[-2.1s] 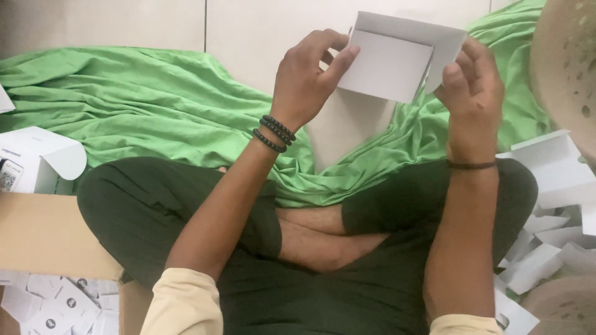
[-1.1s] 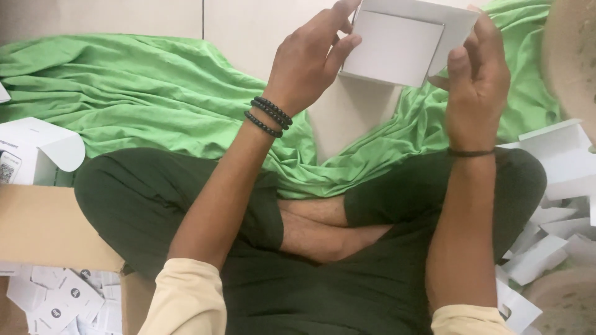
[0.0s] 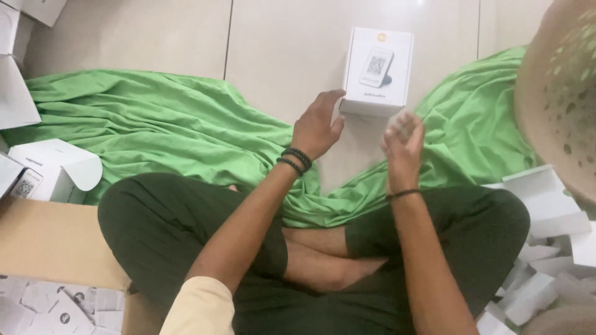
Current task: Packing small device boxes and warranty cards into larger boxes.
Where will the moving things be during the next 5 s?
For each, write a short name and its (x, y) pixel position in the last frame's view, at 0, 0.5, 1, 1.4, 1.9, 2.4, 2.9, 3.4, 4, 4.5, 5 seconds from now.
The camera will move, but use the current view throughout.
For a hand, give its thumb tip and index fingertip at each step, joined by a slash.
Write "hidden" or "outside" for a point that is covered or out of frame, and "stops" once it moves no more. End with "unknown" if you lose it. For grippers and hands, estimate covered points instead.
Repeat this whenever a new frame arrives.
white device box: hidden outside outside outside outside (70, 89) (342, 118) (390, 126) (375, 123) (385, 136) (385, 136)
left hand: (341, 119)/(345, 92) (334, 112)/(328, 95) (303, 111)/(290, 89) (239, 112)/(231, 99) (30, 201)/(9, 171) (41, 105)/outside (284, 79)/(290, 76) (352, 152)/(337, 120) (334, 153)/(312, 117) (17, 273)/outside (115, 316)/(63, 312)
right hand: (387, 134)/(405, 114) (360, 68)/(366, 54) (347, 106)/(342, 93) (346, 127)/(341, 114) (193, 139)/(184, 112) (221, 136)/(222, 111) (394, 144)/(383, 129) (398, 78)/(401, 53) (348, 111)/(353, 78) (75, 241)/(17, 216) (61, 319)/(31, 321)

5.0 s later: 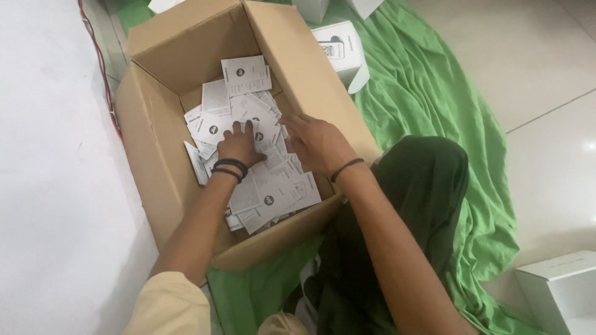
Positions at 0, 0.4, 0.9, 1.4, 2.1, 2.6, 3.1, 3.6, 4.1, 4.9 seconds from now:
white Jio logo card: (250, 119) (253, 108) (296, 96) (309, 99) (315, 96) (295, 120) (309, 91) (281, 105) (315, 100) (368, 99)
white QR code card: hidden hidden hidden hidden (295, 164) (274, 115) (292, 110) hidden hidden hidden
left hand: (264, 160)/(247, 123) (251, 113)/(245, 113) (257, 108)/(264, 104) (276, 201)/(279, 175) (290, 156)/(285, 149) (270, 105)/(289, 96) (268, 101)/(282, 105) (272, 103)/(277, 85) (265, 147)/(259, 139) (304, 118)/(307, 116)
right hand: (294, 140)/(283, 122) (295, 134)/(290, 118) (320, 101)/(318, 96) (334, 90)/(319, 101) (322, 107)/(338, 73) (316, 120)/(306, 115) (331, 93)/(329, 92) (309, 112)/(307, 80) (312, 110)/(316, 97) (371, 113)/(374, 107)

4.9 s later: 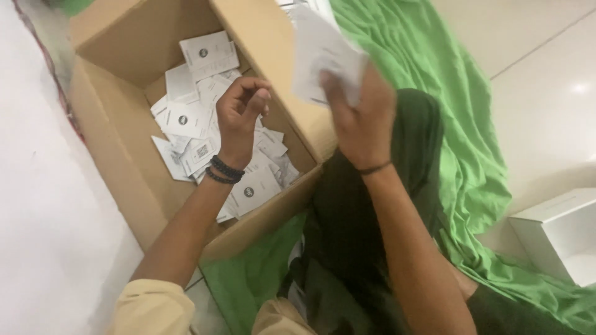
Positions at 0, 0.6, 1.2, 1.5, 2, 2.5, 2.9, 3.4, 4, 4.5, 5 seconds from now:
white Jio logo card: (326, 61) outside outside outside outside outside outside hidden hidden hidden hidden
left hand: (264, 90)/(266, 88) outside outside outside outside outside outside outside outside outside outside
right hand: (327, 73)/(331, 68) (593, 235)/outside outside outside outside outside outside outside (577, 279)/outside outside outside

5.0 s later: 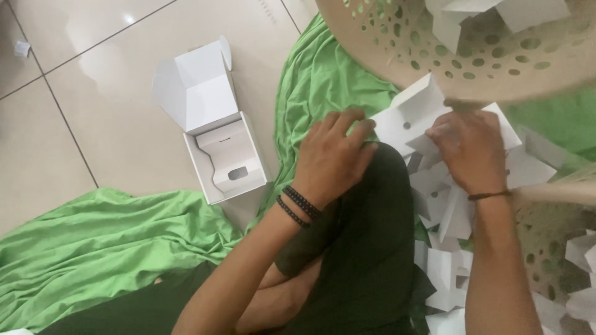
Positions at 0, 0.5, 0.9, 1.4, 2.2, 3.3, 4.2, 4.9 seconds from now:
white device box: (219, 140) (219, 140) (219, 140) (219, 140) (219, 140) (219, 140) (235, 155) (234, 155)
white cardboard insert with round holes: (414, 119) (283, 107) (233, 157) (235, 152) (234, 159) (245, 156) (257, 156) (258, 153)
left hand: (373, 148)/(371, 127) (328, 151)/(302, 88) (195, 165)/(205, 125) (231, 183)/(194, 133) (236, 185)/(203, 138) (242, 182)/(219, 147) (252, 185)/(238, 155) (243, 174)/(234, 143)
right hand: (431, 133)/(439, 131) (316, 107)/(318, 87) (251, 140)/(255, 106) (262, 113)/(265, 120) (249, 136)/(255, 136) (262, 151)/(257, 141) (292, 166)/(275, 127) (288, 179)/(273, 128)

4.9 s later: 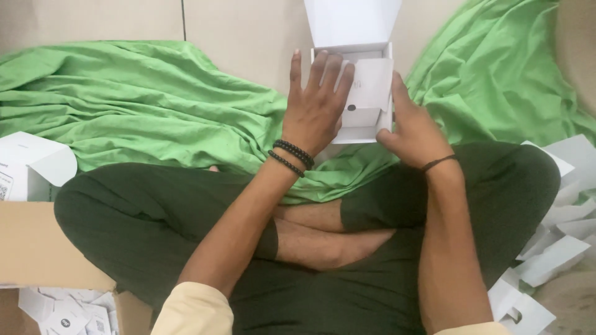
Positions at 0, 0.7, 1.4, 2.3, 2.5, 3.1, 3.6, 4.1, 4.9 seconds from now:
white device box: (351, 79) (348, 78) (348, 82) (343, 78) (355, 92) (350, 48) (349, 43) (348, 46) outside
white cardboard insert with round holes: (361, 88) (360, 78) (348, 89) hidden hidden hidden hidden hidden hidden
left hand: (333, 106)/(347, 65) (336, 87)/(343, 62) (313, 18)/(292, 4) (276, 10)/(313, 16) (323, 47)/(315, 20) (295, 9)/(311, 6) (325, 28)/(317, 24) (337, 49)/(312, 10) (287, 52)/(290, 31)
right hand: (380, 132)/(394, 66) (375, 135)/(392, 70) (414, 8)/(401, 7) (433, 25)/(403, 22) (412, 33)/(395, 36) (472, 12)/(459, 0) (440, 28)/(433, 21) (384, 52)/outside outside

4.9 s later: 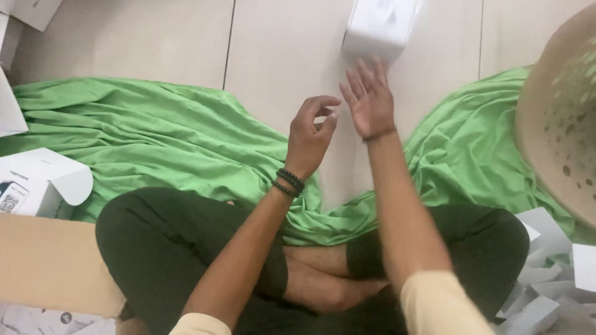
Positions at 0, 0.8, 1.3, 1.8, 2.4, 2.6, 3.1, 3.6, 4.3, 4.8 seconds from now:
white device box: (39, 184) (39, 184) (39, 184) (39, 184) (48, 179) (78, 133) (342, 114) (397, 113) (389, 127) (379, 116)
left hand: (334, 116)/(338, 102) (339, 123)/(336, 109) (330, 118)/(316, 90) (40, 131)/(13, 110) (81, 201)/(9, 150) (102, 153)/(27, 97) (316, 148)/(368, 84) (355, 156)/(388, 94) (341, 113)/(334, 106) (370, 100)/(362, 42)
right hand: (376, 75)/(375, 58) (346, 117)/(352, 104) (314, 138)/(326, 124) (58, 176)/(47, 142) (94, 236)/(79, 209) (151, 194)/(142, 162) (394, 135)/(390, 122) (421, 131)/(417, 110) (361, 176)/(358, 154) (376, 180)/(359, 173)

